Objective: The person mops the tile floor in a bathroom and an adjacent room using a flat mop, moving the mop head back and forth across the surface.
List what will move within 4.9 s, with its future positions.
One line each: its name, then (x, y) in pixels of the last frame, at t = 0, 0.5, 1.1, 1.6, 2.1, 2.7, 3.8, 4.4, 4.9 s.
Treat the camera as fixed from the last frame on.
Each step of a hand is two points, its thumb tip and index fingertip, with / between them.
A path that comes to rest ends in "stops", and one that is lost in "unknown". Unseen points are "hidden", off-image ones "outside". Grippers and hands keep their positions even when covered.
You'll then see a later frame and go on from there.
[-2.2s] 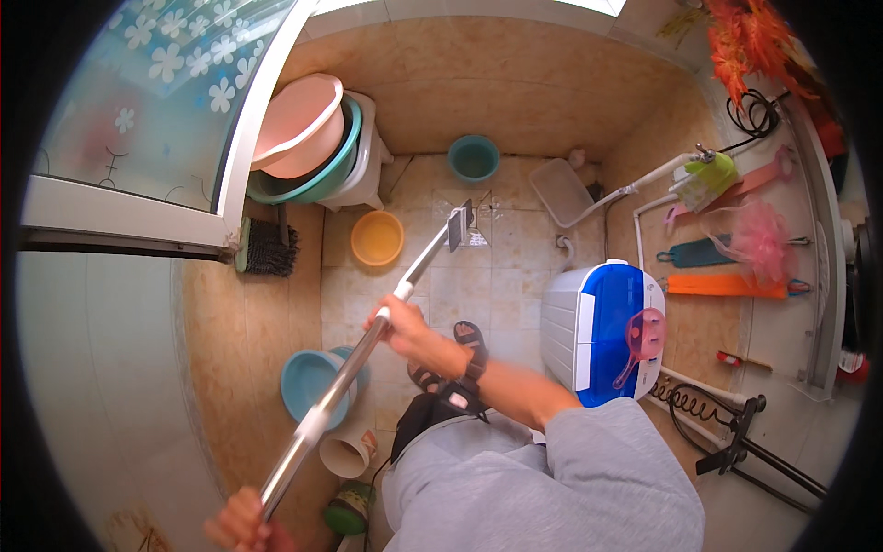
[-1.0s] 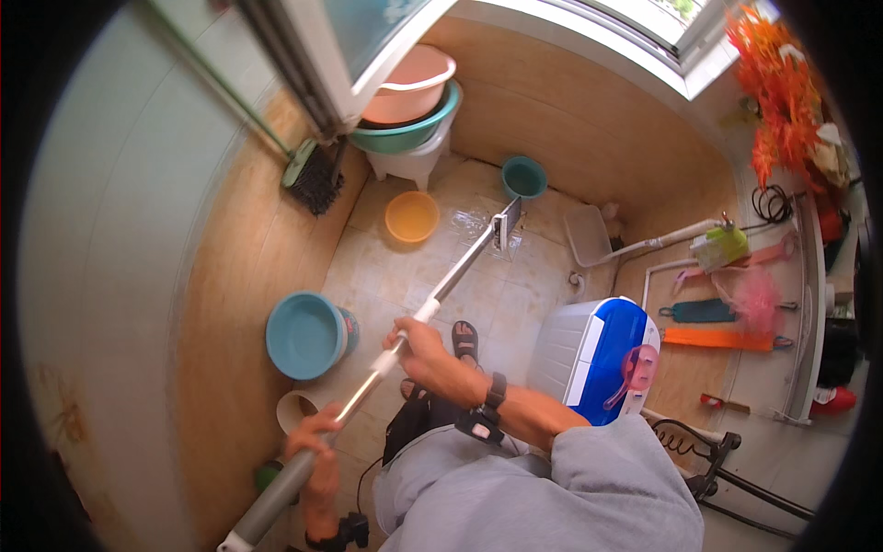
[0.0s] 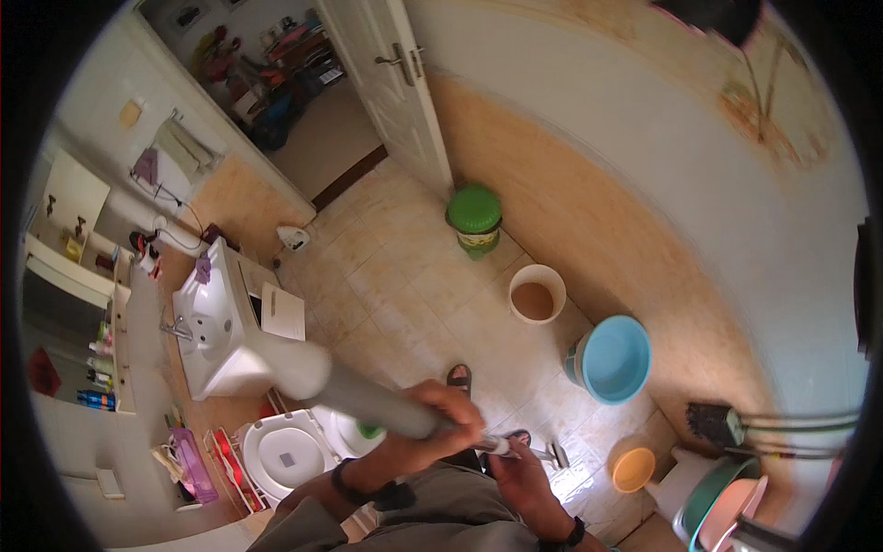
flat mop with metal handle: (486, 443) (300, 291) (275, 164) (261, 136) (263, 121) (305, 133) (307, 89) (310, 61) (317, 57)
left hand: (466, 439)/(460, 418) (191, 309)/(185, 290) (194, 147)/(196, 162) (197, 130)/(192, 138) (199, 134)/(195, 141) (246, 133)/(245, 137) (277, 82)/(275, 82) (284, 52)/(286, 53) (294, 50)/(295, 49)
right hand: (514, 441)/(507, 442) (347, 310)/(341, 319) (299, 195)/(297, 200) (273, 161)/(274, 168) (277, 138)/(280, 143) (313, 154)/(318, 158) (316, 106)/(319, 106) (324, 72)/(323, 73) (333, 67)/(333, 69)

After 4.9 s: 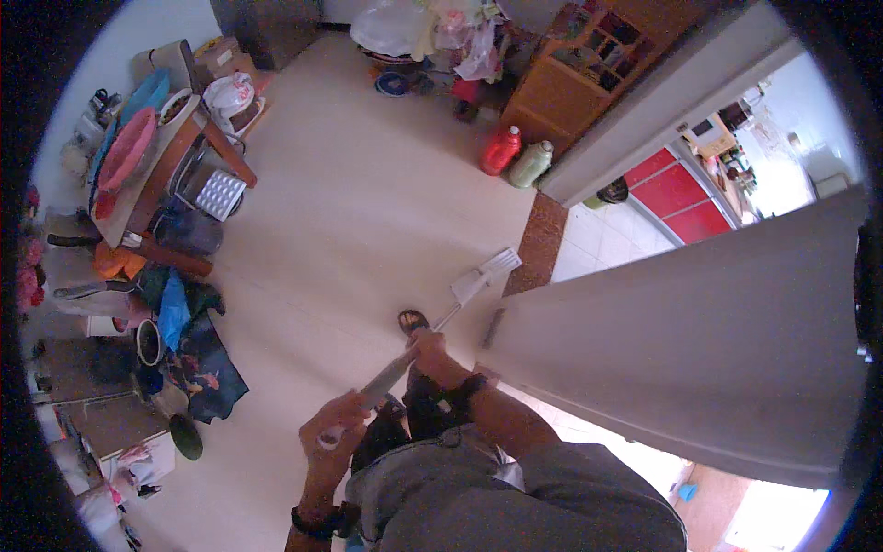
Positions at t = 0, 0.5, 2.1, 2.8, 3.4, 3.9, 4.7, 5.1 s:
flat mop with metal handle: (404, 362) (370, 268) (253, 283) (258, 284) (342, 347) (341, 414) (244, 378) (313, 420)
left hand: (363, 422)/(361, 413) (333, 320)/(327, 314) (276, 273)/(273, 283) (296, 197)/(294, 205) (430, 353)/(444, 361) (380, 362)/(401, 364) (205, 346)/(213, 349) (237, 380)/(245, 367)
right hand: (418, 332)/(417, 337) (373, 254)/(380, 261) (309, 314)/(311, 307) (295, 304)/(300, 294) (366, 342)/(368, 338) (366, 417)/(368, 410) (284, 377)/(285, 374) (361, 411)/(361, 404)

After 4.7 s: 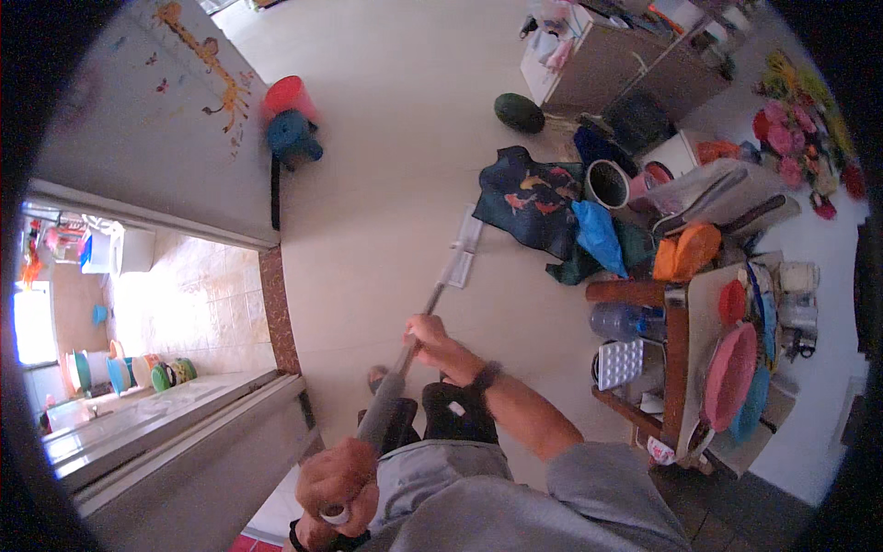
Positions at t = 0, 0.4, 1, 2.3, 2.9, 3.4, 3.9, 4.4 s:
flat mop with metal handle: (410, 348) (326, 354) (389, 235) (320, 265) (319, 324) (324, 371) (408, 427) (340, 396)
left hand: (374, 486)/(358, 494) (331, 469)/(330, 484) (330, 319)/(319, 321) (362, 292)/(352, 316) (335, 400)/(337, 415) (394, 421)/(393, 440) outside (414, 434)/(410, 449)
right hand: (406, 323)/(408, 326) (325, 340)/(329, 346) (404, 237)/(404, 243) (331, 269)/(337, 274) (334, 307)/(338, 309) (336, 360)/(340, 361) (436, 419)/(439, 419) (337, 372)/(342, 370)

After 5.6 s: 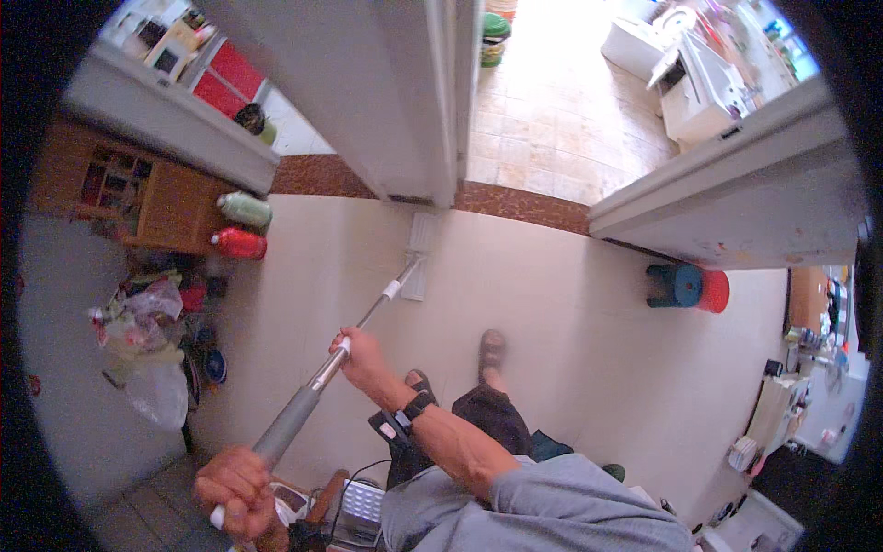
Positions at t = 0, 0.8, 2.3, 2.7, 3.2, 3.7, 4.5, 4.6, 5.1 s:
flat mop with metal handle: (338, 355) (465, 270) (525, 139) (517, 179) (512, 276) (538, 221) (482, 267) (482, 260) (487, 190)
left hand: (240, 505)/(239, 501) (374, 360)/(388, 363) (500, 153)/(501, 155) (450, 240)/(451, 248) (401, 420)/(393, 427) (519, 306)/(516, 317) (388, 433)/(384, 442) (429, 362)/(423, 371) (402, 293)/(406, 295)
right hand: (342, 328)/(341, 332) (455, 269)/(458, 267) (514, 148)/(513, 155) (500, 185)/(500, 195) (477, 303)/(474, 314) (522, 222)/(523, 230) (455, 300)/(458, 306) (475, 255)/(478, 261) (465, 224)/(465, 232)

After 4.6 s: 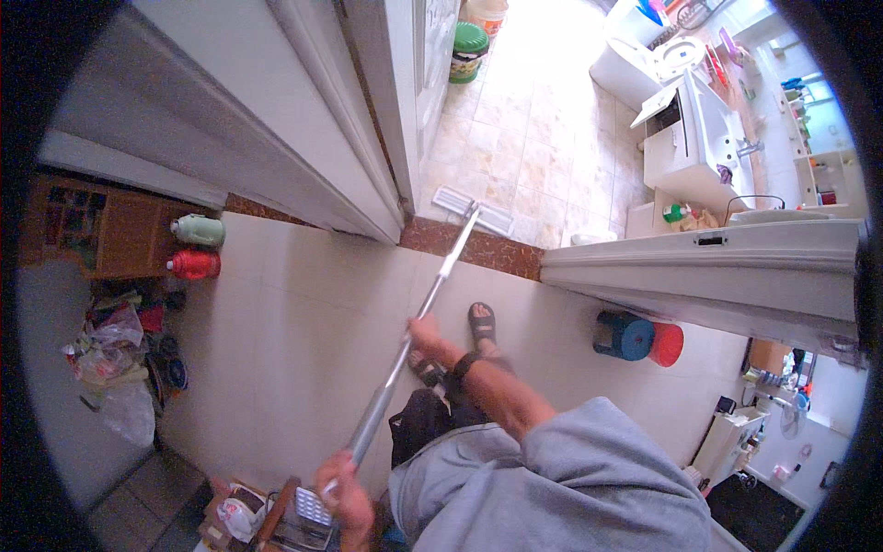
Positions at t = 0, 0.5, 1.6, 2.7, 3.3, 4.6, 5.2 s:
flat mop with metal handle: (404, 351) (416, 279) (463, 223) (596, 100) (600, 105) (637, 71) (594, 34)
left hand: (338, 470)/(335, 474) (308, 434)/(312, 434) (304, 327)/(299, 331) (603, 42)/(594, 44) (619, 39)/(611, 50) (653, 19)/(646, 25) (641, 30)/(639, 31)
right hand: (408, 324)/(411, 329) (398, 296)/(398, 304) (428, 241)/(422, 251) (549, 123)/(545, 127) (569, 132)/(565, 137) (613, 102)/(612, 103) (562, 50)/(562, 53)

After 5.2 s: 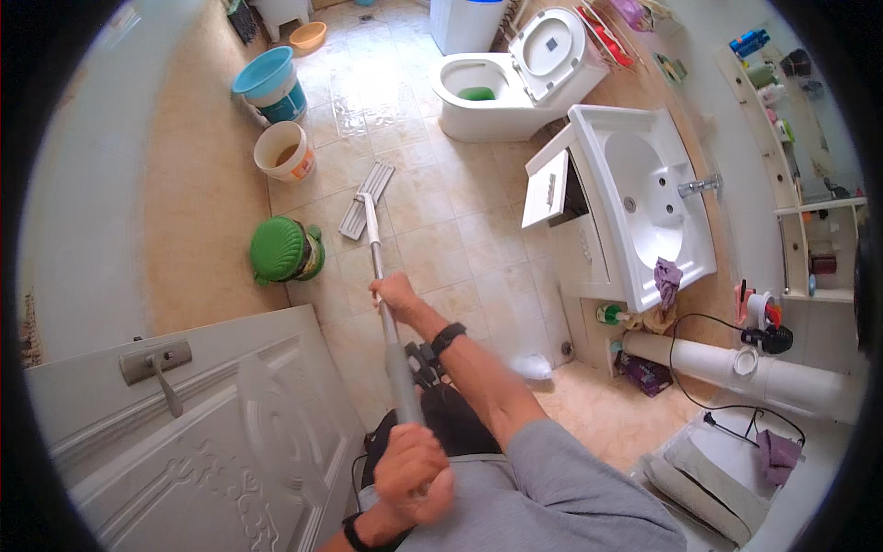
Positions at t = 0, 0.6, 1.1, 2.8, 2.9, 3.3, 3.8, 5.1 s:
flat mop with metal handle: (386, 315) (467, 252) (442, 202) (275, 327) (273, 314) (308, 166) (253, 229) (269, 65)
left hand: (441, 465)/(438, 474) (376, 345)/(385, 375) (312, 232)/(346, 266) (182, 520)/(209, 517) (176, 503)/(204, 500) (236, 222)/(251, 239) (93, 351)/(121, 371) (131, 55)/(138, 68)
right hand: (371, 284)/(373, 290) (465, 250)/(469, 255) (441, 221)/(438, 224) (302, 315)/(308, 319) (303, 303)/(309, 307) (333, 174)/(337, 175) (291, 252)/(291, 253) (283, 108)/(282, 110)

